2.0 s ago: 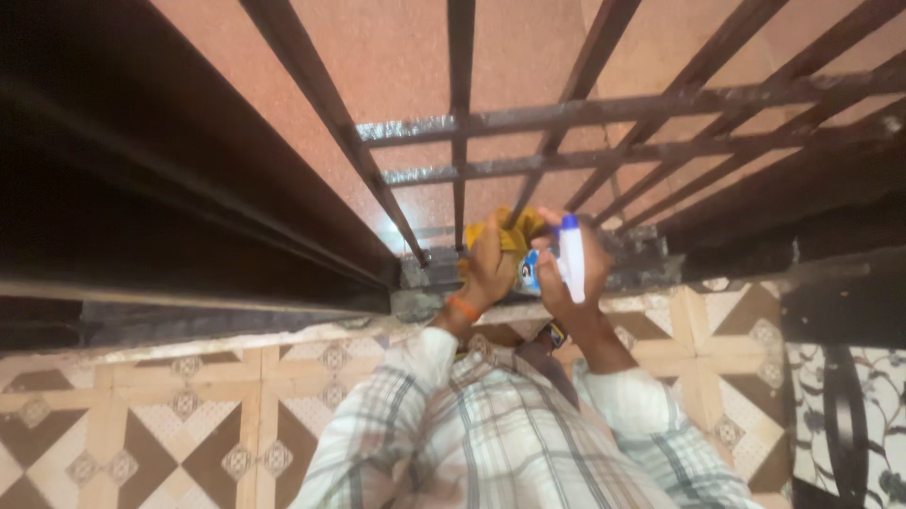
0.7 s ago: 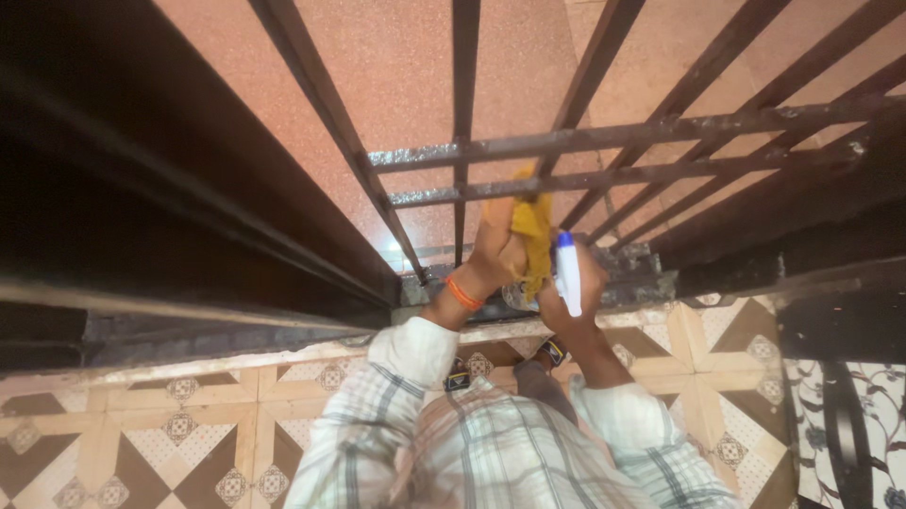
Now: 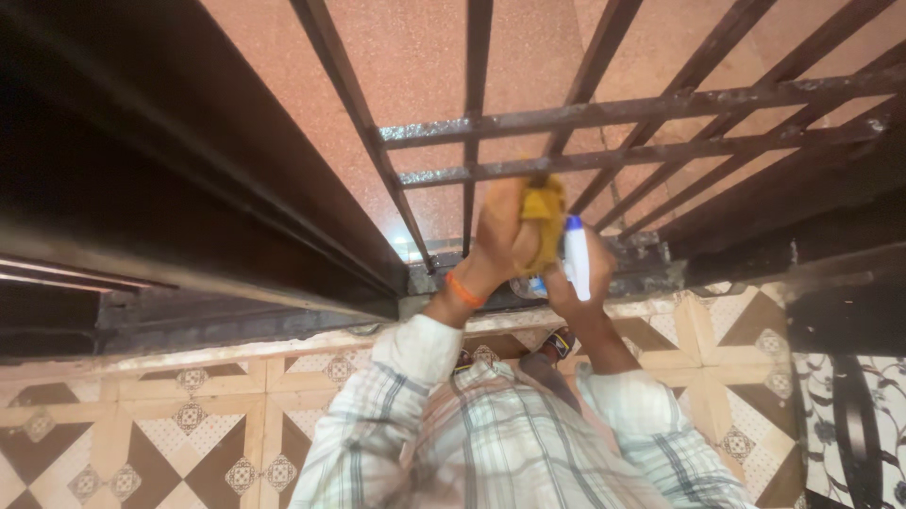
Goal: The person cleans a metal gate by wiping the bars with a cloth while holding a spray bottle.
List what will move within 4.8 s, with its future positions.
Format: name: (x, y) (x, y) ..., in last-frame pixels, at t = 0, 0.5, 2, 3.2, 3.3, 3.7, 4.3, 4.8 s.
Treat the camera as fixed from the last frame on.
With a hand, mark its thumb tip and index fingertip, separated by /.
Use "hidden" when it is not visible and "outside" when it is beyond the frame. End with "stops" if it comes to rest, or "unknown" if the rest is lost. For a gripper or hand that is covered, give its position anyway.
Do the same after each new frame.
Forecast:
yellow cloth: (542, 223) (524, 237) (523, 240) (540, 216) (543, 224) (526, 244) (532, 230) (541, 227)
left hand: (530, 214)/(535, 181) (525, 226)/(535, 214) (524, 229)/(531, 214) (539, 203)/(545, 188) (538, 203)/(544, 192) (527, 233)/(532, 219) (534, 220)/(538, 207) (529, 205)/(541, 184)

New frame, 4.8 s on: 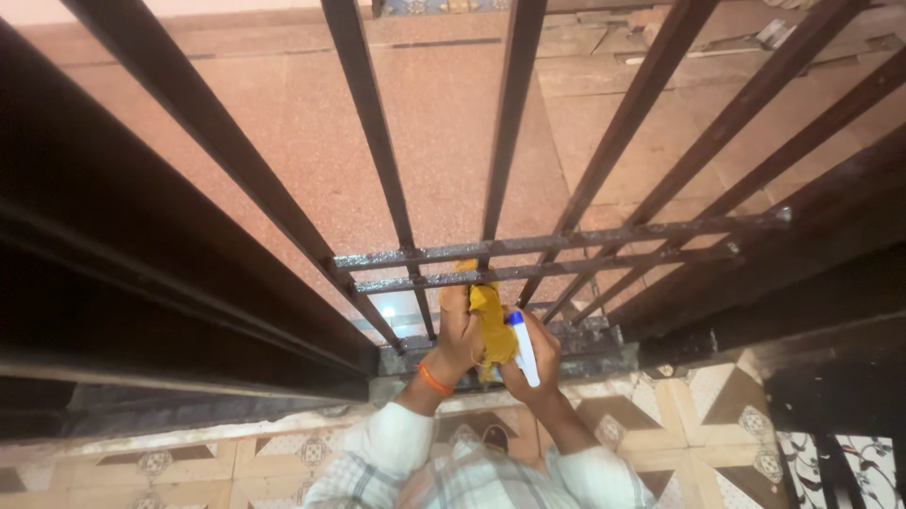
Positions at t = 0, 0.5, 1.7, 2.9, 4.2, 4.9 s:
yellow cloth: (490, 320) (480, 336) (509, 318) (541, 311) (524, 325) (591, 282)
clear spray bottle with white and blue trigger: (521, 349) (521, 351) (585, 350) (583, 353) (583, 361) (626, 348)
left hand: (480, 300)/(489, 282) (482, 317)/(487, 304) (526, 341)/(523, 305) (537, 292)/(542, 282) (516, 318)/(519, 305) (592, 294)/(589, 260)
right hand: (501, 341)/(506, 312) (501, 345)/(506, 311) (564, 336)/(568, 306) (567, 342)/(571, 313) (574, 349)/(576, 321) (609, 331)/(614, 310)

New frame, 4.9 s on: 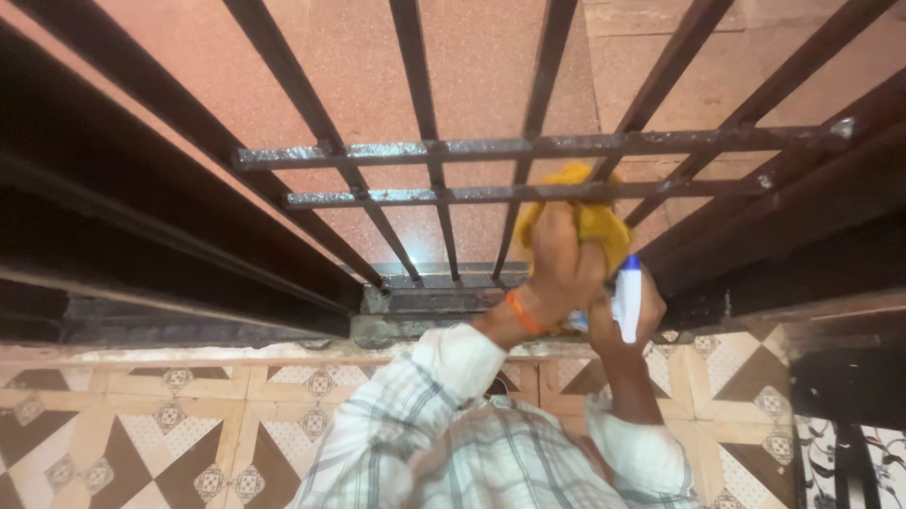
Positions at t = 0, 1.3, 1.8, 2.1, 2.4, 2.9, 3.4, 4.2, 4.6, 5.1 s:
yellow cloth: (583, 221) (561, 258) (588, 233) (603, 220) (595, 216) (550, 273) (542, 291) (621, 247) (593, 263) (666, 204)
clear spray bottle with white and blue trigger: (617, 301) (608, 302) (607, 304) (611, 303) (605, 299) (631, 320) (639, 323) (642, 324) (640, 311) (653, 313)
left hand: (583, 235)/(583, 194) (562, 246)/(570, 235) (568, 231)/(587, 204) (593, 220)/(614, 200) (588, 220)/(607, 187) (550, 263)/(552, 240) (553, 311)/(552, 275) (614, 242)/(624, 222) (589, 268)/(598, 247) (660, 215)/(680, 179)
right hand: (600, 280)/(611, 258) (602, 285)/(609, 253) (599, 284)/(609, 256) (599, 284)/(611, 264) (598, 285)/(613, 257) (637, 301)/(645, 269) (641, 303)/(651, 271) (642, 310)/(656, 278) (641, 296)/(648, 259) (637, 289)/(650, 277)

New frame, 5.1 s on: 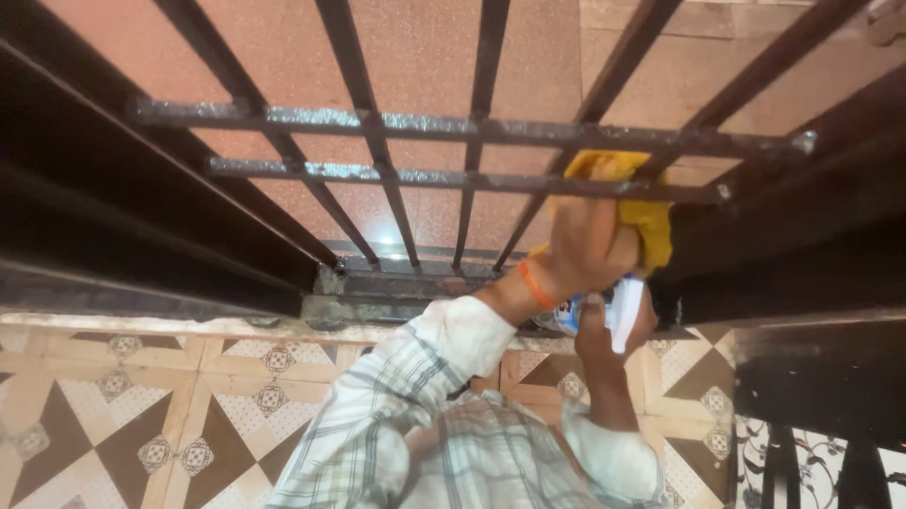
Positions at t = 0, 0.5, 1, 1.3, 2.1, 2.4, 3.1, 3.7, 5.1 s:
yellow cloth: (626, 205) (593, 241) (550, 262) (573, 266) (602, 249) (604, 252) (621, 245) (640, 249) (699, 203)
clear spray bottle with white and blue trigger: (606, 314) (595, 308) (601, 330) (632, 341) (606, 334) (607, 341) (606, 337) (609, 340) (632, 365)
left hand: (619, 216)/(642, 180) (594, 235)/(606, 229) (544, 269)/(554, 262) (589, 294)/(607, 274) (602, 240)/(613, 224) (622, 255)/(620, 229) (618, 220)/(638, 208) (635, 243)/(643, 198) (756, 239)/(747, 180)
right hand: (592, 289)/(607, 278) (592, 292)/(610, 268) (607, 318)/(622, 286) (615, 323)/(629, 294) (609, 321)/(628, 290) (609, 326)/(628, 292) (610, 326)/(629, 297) stops

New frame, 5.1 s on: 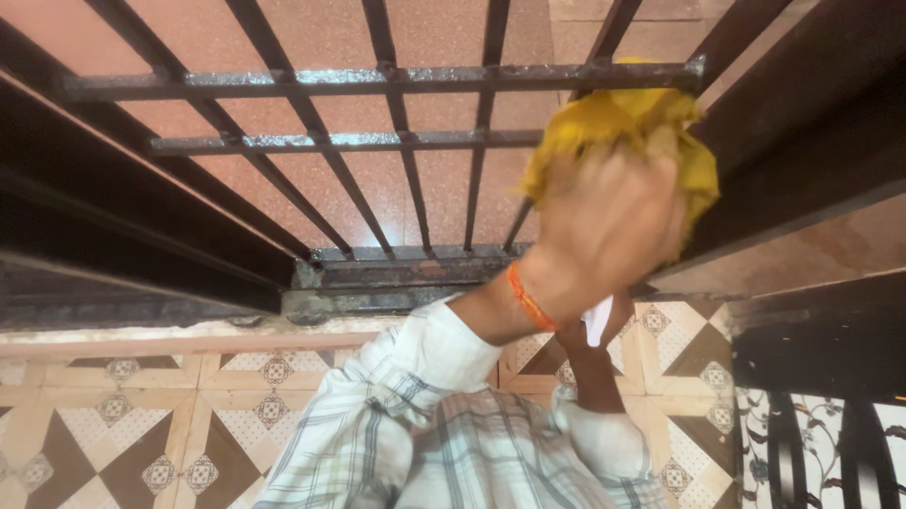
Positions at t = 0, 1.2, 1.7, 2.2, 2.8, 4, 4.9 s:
yellow cloth: (623, 141) (672, 49) (691, 53) (689, 64) (543, 71) (588, 16) outside
clear spray bottle with white and blue trigger: (596, 320) (587, 304) (597, 304) (595, 323) (573, 299) (582, 296) (575, 215)
left hand: (677, 170)/(663, 114) (801, 38)/(783, 25) outside (695, 110)/(697, 60) (666, 10)/outside (629, 48)/(608, 18) (554, 5)/outside
right hand: (568, 288)/(588, 259) (566, 289)/(589, 251) (568, 281)/(588, 256) (563, 284)/(588, 253) (567, 287)/(588, 257) (569, 278)/(590, 255) (550, 175)/(573, 136)

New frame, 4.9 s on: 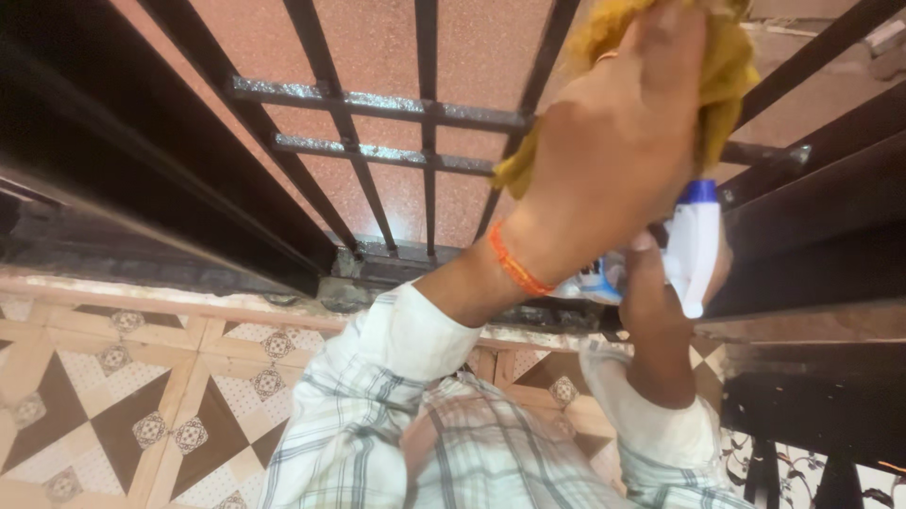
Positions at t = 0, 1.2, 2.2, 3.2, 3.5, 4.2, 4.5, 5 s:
yellow cloth: (687, 78) (654, 71) (252, 134) (461, 104) (498, 124) (479, 104) (478, 98) (470, 91)
clear spray bottle with white and blue trigger: (658, 266) (592, 259) (590, 258) (578, 257) stops
left hand: (699, 90)/outside (637, 49)/(620, 32) (388, 183)/(313, 125) (455, 87)/(448, 50) (487, 42)/(476, 49) (458, 95)/(430, 46) (459, 92)/(431, 58) (463, 92)/(429, 47)
right hand: (642, 226)/(666, 193) (616, 241)/(630, 197) (611, 241)/(626, 197) stops

